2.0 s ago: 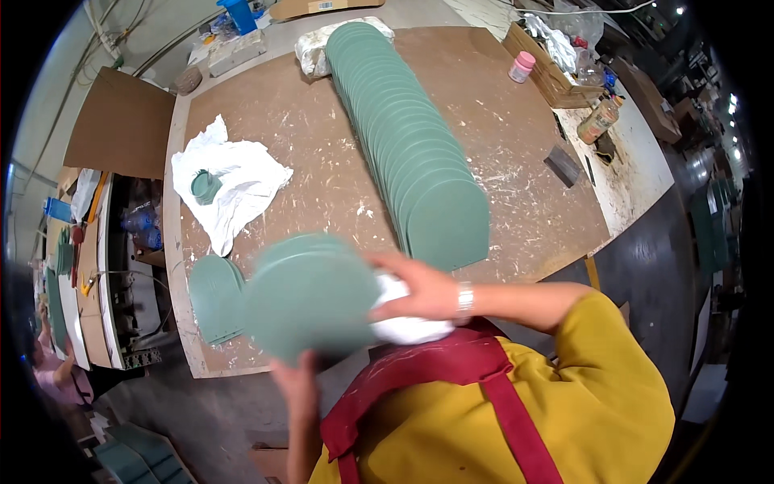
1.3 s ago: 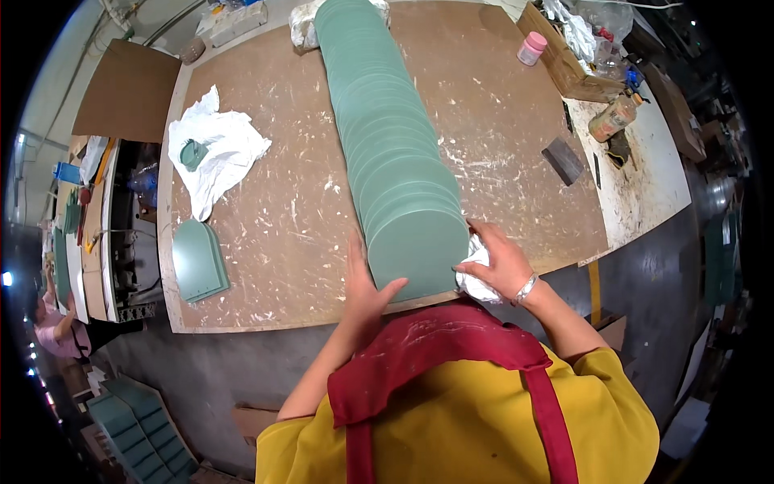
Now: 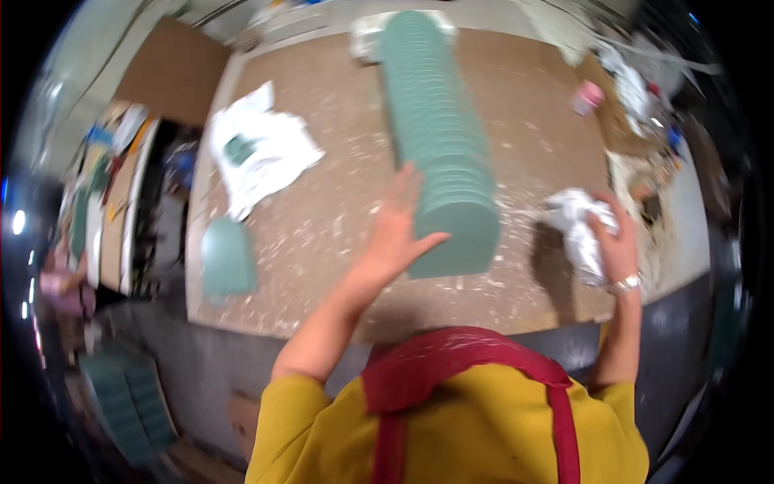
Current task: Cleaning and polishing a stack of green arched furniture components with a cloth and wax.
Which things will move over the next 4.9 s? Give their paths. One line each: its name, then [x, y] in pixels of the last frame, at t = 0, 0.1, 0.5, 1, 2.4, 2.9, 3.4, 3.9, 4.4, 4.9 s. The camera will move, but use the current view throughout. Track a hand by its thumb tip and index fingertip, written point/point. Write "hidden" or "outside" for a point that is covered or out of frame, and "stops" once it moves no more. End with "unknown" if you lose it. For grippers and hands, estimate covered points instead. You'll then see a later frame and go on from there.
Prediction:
white wiping cloth: [580, 230] [594, 220] [572, 224] [572, 224] [572, 224] [491, 187] [522, 218] [495, 250] [440, 272] [393, 270]
small stack of green arched panels: [227, 258] [227, 258] [232, 254] [250, 269] [454, 254] [460, 269] stops
left hand: [440, 238]/[414, 171] [426, 232]/[396, 173] [214, 248]/[192, 243] [247, 284]/[218, 271] [429, 261]/[392, 221] [438, 236]/[417, 194] [436, 239]/[420, 197] [434, 236]/[415, 196] [442, 276]/[428, 239] [405, 289]/[396, 255]
right hand: [591, 221]/[595, 203] [601, 209]/[606, 191] [483, 264]/[475, 238] [262, 273]/[269, 254] [512, 240]/[539, 202] [491, 229]/[486, 205] [521, 226]/[527, 205] [478, 281]/[489, 258] [504, 281]/[509, 236] [464, 224]/[476, 190]

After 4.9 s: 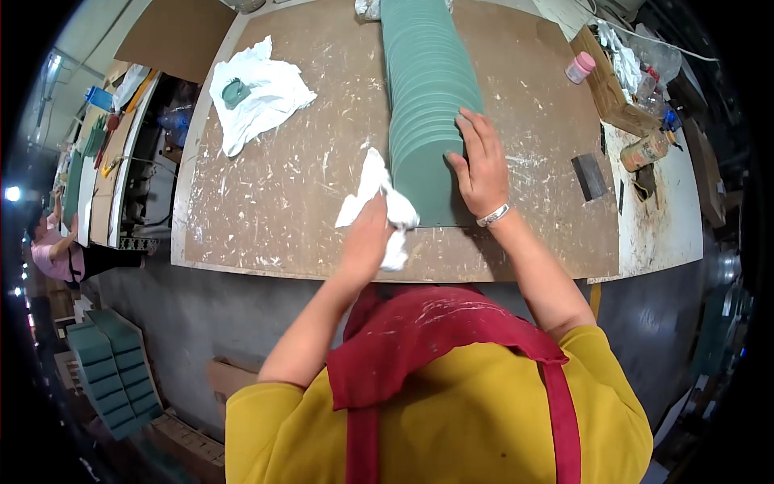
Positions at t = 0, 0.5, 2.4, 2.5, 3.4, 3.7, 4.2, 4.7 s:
white wiping cloth: [380, 203] [391, 179] [522, 108] [427, 139] [490, 179] [511, 122] [482, 165] [437, 115]
left hand: [391, 226]/[383, 189] [405, 200]/[390, 166] [432, 163]/[414, 114] [442, 166]/[415, 110] [421, 174]/[396, 119] [419, 177]/[392, 122] [426, 177]/[399, 119] [416, 182]/[389, 138]
right hand: [452, 154]/[465, 120] [454, 153]/[465, 120] [491, 120]/[486, 92] [438, 173]/[427, 136] [466, 188]/[475, 154] [504, 145]/[508, 119] [468, 180]/[460, 182] [435, 157]/[430, 121]

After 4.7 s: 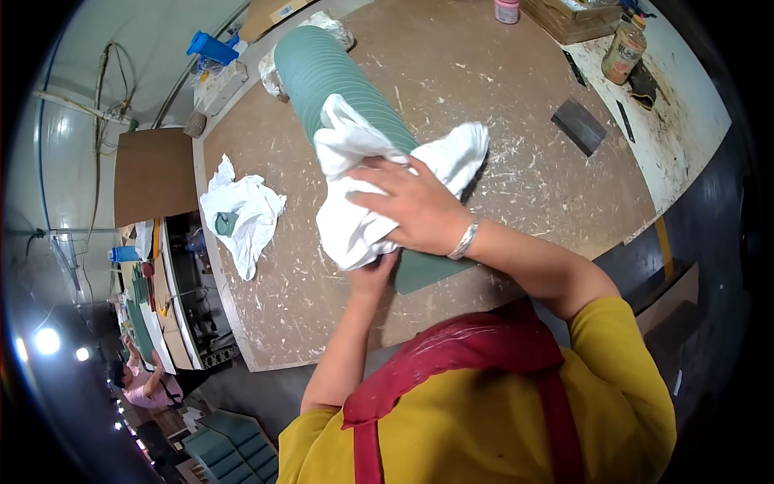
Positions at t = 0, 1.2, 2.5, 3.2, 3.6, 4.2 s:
white wiping cloth: [375, 181] [483, 177] [461, 183] [334, 146] [321, 173] [326, 103]
left hand: [398, 244]/[357, 213] [402, 243]/[349, 201] [408, 233]/[367, 179] [350, 178]/[340, 157] [339, 192]/[336, 171] [337, 113]/[321, 97]
right hand: [396, 222]/[370, 194] [493, 176]/[488, 159] [448, 198]/[444, 185] [365, 201]/[360, 148] [379, 194]/[368, 143] [377, 197]/[365, 143]

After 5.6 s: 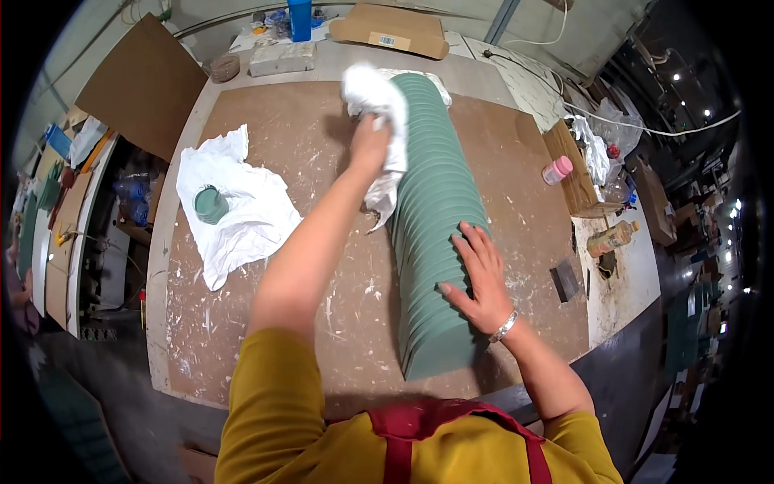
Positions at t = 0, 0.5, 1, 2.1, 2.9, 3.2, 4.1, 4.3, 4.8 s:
white wiping cloth: [379, 127] [359, 178] [369, 131] [397, 113] [402, 92] [456, 147] [495, 175] [528, 199] [528, 199]
left hand: [384, 123]/[377, 114] [364, 152]/[358, 137] [375, 135]/[385, 134] [409, 163]/[392, 142] [404, 159]/[388, 134] [405, 158]/[387, 134] unknown

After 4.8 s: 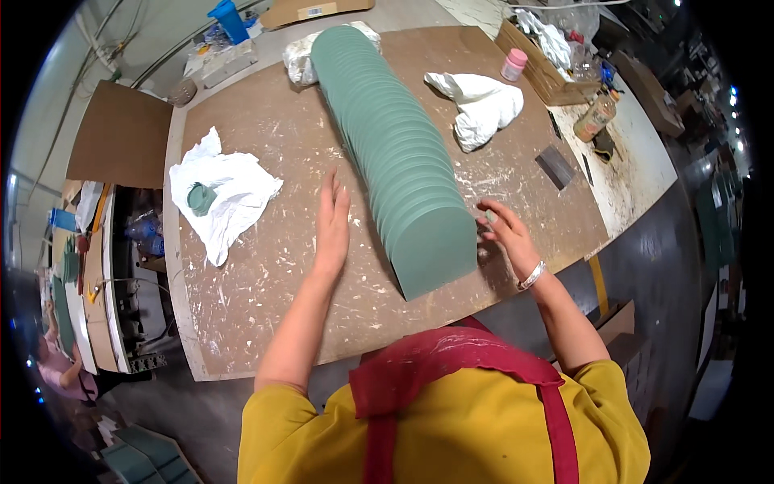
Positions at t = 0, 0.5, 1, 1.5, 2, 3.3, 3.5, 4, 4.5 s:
left hand: [346, 189]/[333, 170] [358, 121]/[340, 107] [342, 125]/[335, 116] [346, 118]/[332, 103] [348, 118]/[335, 101] [354, 112]/[333, 82] [354, 111]/[330, 87] [346, 123]/[336, 106] [344, 121]/[339, 106]
right hand: [493, 214]/[482, 203] [440, 113]/[434, 107] [412, 96]/[405, 95] [406, 95]/[404, 91] [405, 99]/[403, 91] [392, 59]/[384, 61] [393, 58]/[382, 60] [416, 97]/[407, 95] [414, 103]/[408, 99]

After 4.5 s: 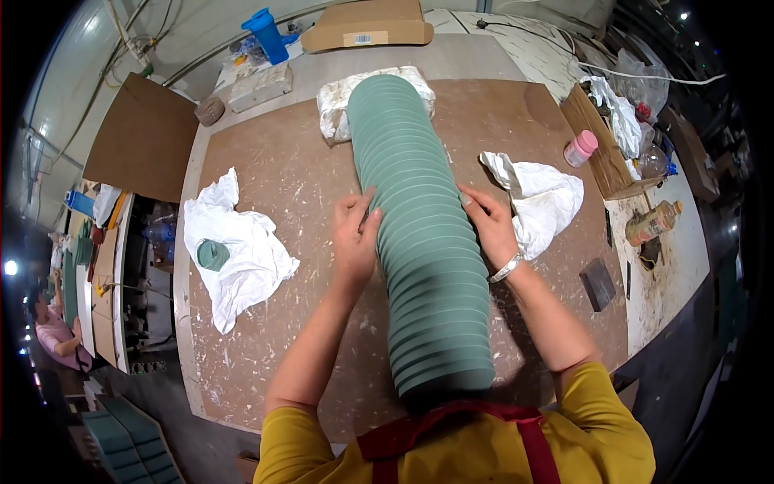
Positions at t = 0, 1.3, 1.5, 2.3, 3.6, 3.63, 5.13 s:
bunch of green arched panels: hidden [557, 123] [552, 234] [529, 260] [529, 260] [529, 260] hidden
bunch of green arched panels: hidden hidden hidden hidden [548, 145] [559, 163] [552, 258]
left hand: [376, 213]/[373, 191] [335, 203]/[323, 181] [347, 192]/[345, 174] [367, 157]/[364, 142] [386, 187]/[361, 162] [386, 187]/[361, 163] [366, 211]/[355, 194]
right hand: [464, 200]/[457, 189] [625, 124]/[621, 107] [593, 211]/[593, 193] [445, 146]/[442, 146] [587, 124]/[582, 115] [602, 143]/[596, 133] [469, 203]/[468, 189]

